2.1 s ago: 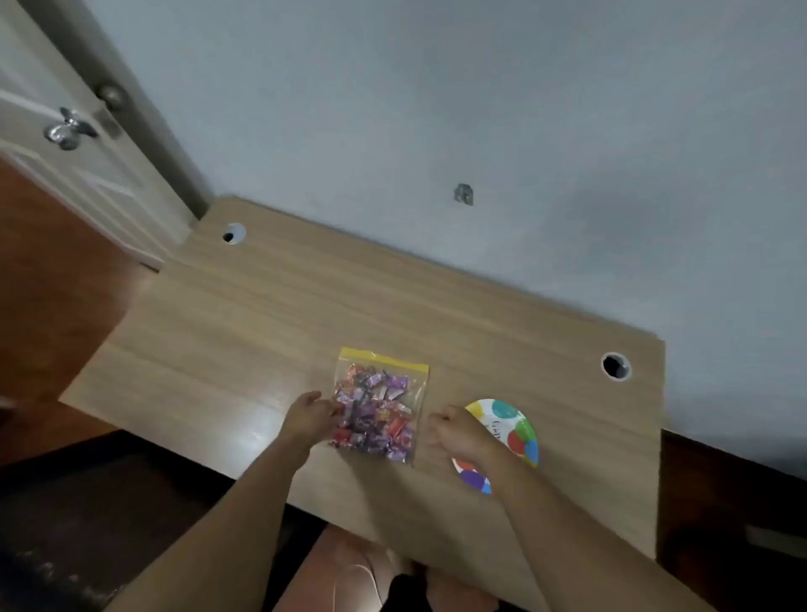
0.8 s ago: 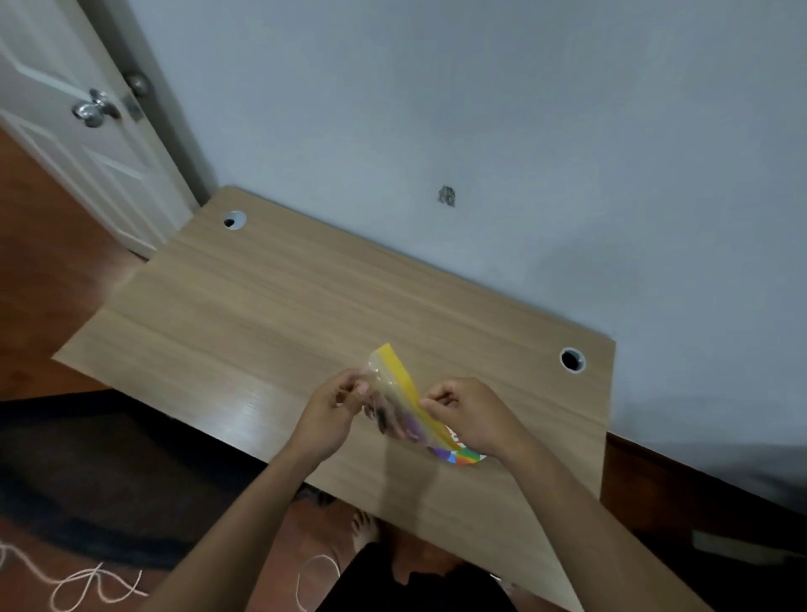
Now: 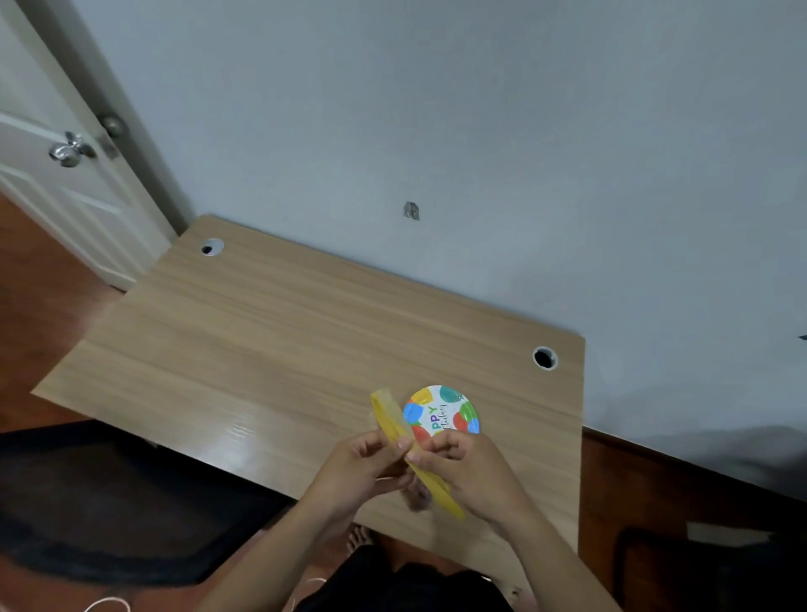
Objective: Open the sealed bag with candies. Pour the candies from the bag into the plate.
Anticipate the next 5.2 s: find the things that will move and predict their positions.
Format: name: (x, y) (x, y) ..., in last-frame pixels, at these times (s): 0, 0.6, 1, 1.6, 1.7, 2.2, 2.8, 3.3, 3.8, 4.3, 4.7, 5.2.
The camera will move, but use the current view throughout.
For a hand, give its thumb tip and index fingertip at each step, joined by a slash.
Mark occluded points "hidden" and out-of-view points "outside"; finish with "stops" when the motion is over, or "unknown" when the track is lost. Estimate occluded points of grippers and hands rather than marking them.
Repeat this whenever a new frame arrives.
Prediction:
clear zip bag of candies with yellow seal: (411, 457) (405, 447) (404, 434) (427, 430) (431, 433) (468, 476) (459, 446) (447, 469) stops
left hand: (410, 441)/(414, 455) (398, 441)/(409, 445) (396, 424)/(403, 435) (375, 430)/(364, 437) (385, 439)/(371, 433) (411, 468)/(419, 410) (438, 437)/(447, 446) (428, 453)/(424, 457) (421, 465)/(419, 469) (420, 468)/(416, 472) (425, 466)/(413, 467) (424, 460)/(420, 467)
right hand: (411, 458)/(420, 457) (422, 434)/(418, 444) (425, 423)/(422, 431) (477, 417)/(482, 420) (484, 414)/(487, 416) (480, 431)/(484, 430) (538, 428)/(480, 427) (464, 454)/(454, 467) (461, 464)/(452, 477) (462, 470)/(455, 487) (464, 468)/(459, 486) (463, 467)/(455, 478)

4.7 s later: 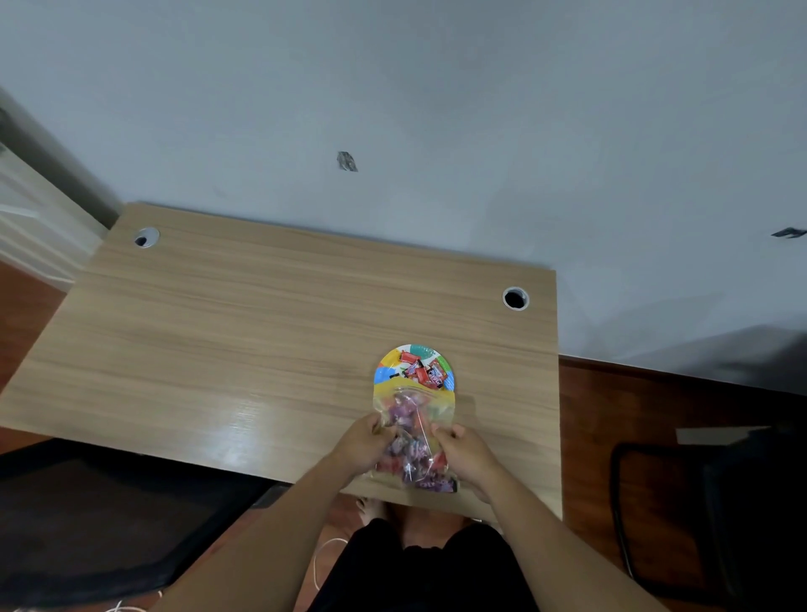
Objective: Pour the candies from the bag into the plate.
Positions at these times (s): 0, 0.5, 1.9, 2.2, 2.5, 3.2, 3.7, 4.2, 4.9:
clear zip bag of candies with yellow seal: (414, 438) (413, 433) (412, 435) (411, 434) (409, 433) (413, 428) (411, 429) (415, 414) (410, 390)
left hand: (395, 430)/(381, 434) (393, 424)/(390, 432) (387, 425)/(382, 442) (389, 427)/(393, 436) (395, 428)/(395, 433) (393, 415)/(393, 425) (395, 409)/(374, 424) (390, 395)/(391, 395) (364, 364)/(375, 368)
right hand: (436, 425)/(434, 443) (435, 424)/(429, 436) (436, 427)/(430, 436) (437, 426)/(432, 433) (434, 424)/(428, 431) (432, 422)/(426, 422) (433, 420)/(425, 428) (440, 412)/(434, 417) (443, 399)/(443, 394)

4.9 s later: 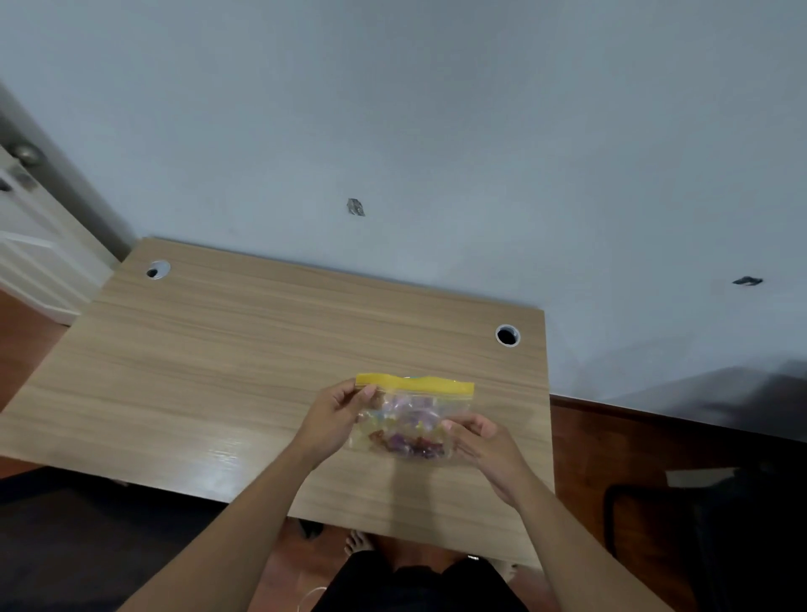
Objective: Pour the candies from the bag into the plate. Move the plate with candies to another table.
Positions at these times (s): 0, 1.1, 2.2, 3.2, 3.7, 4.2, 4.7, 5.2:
clear zip bag of candies with yellow seal: (412, 416) (404, 379) (398, 377) (377, 348) (356, 366) (316, 396) (323, 375) (323, 375)
left hand: (370, 390)/(380, 395) (377, 360)/(373, 358) (368, 344)/(368, 349) (314, 304)/(314, 304) (288, 338)/(290, 339) (248, 377)/(252, 378) (281, 396)/(289, 390) (350, 411)/(361, 409)
right hand: (444, 425)/(444, 422) (397, 364)/(401, 362) (378, 349)/(389, 354) (416, 349)/(430, 361) (388, 359)/(415, 370) (359, 389)/(366, 399) (417, 390)/(414, 390) (468, 412)/(464, 420)

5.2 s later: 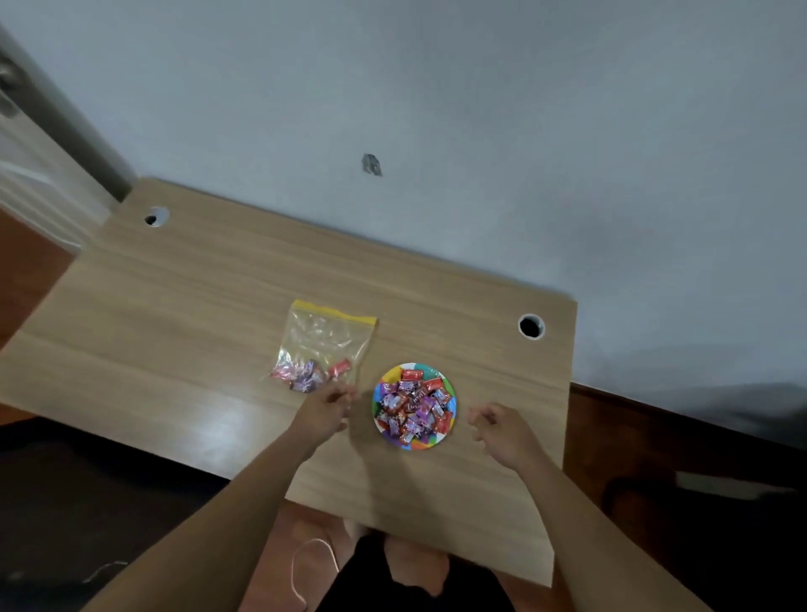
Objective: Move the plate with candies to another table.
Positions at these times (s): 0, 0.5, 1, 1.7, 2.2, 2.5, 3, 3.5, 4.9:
colorful birthday paper plate: (414, 406) (415, 407) (415, 411) (461, 435) (565, 547) outside outside outside outside
left hand: (346, 401)/(358, 398) (376, 406)/(375, 403) (371, 410)/(374, 409) (416, 420)/(419, 421) (526, 525)/(528, 526) outside outside outside outside
right hand: (475, 415)/(470, 422) (456, 416)/(453, 421) (456, 419)/(455, 423) (509, 468)/(505, 469) outside outside outside outside outside

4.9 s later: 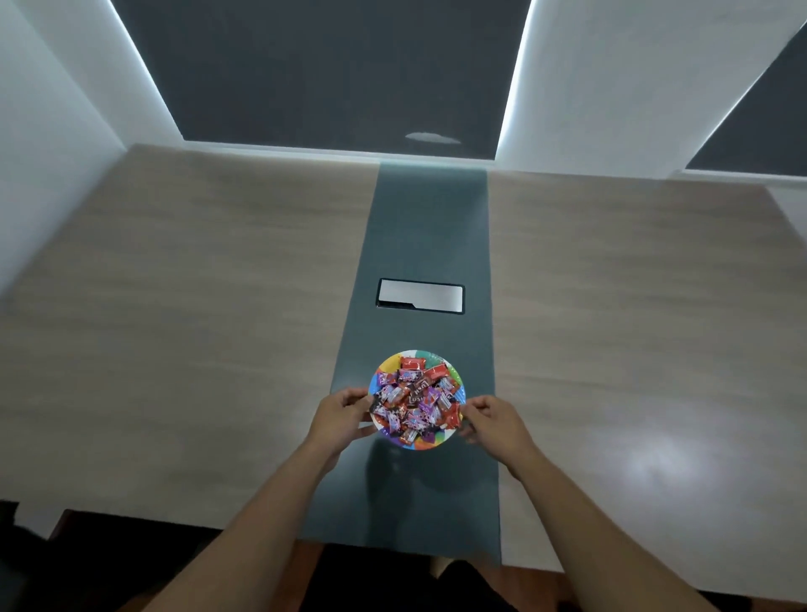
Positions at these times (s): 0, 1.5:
colorful birthday paper plate: (417, 400) (420, 297)
left hand: (369, 400)/(376, 400) (390, 295)/(389, 296)
right hand: (462, 405)/(464, 414) (451, 300)/(451, 306)

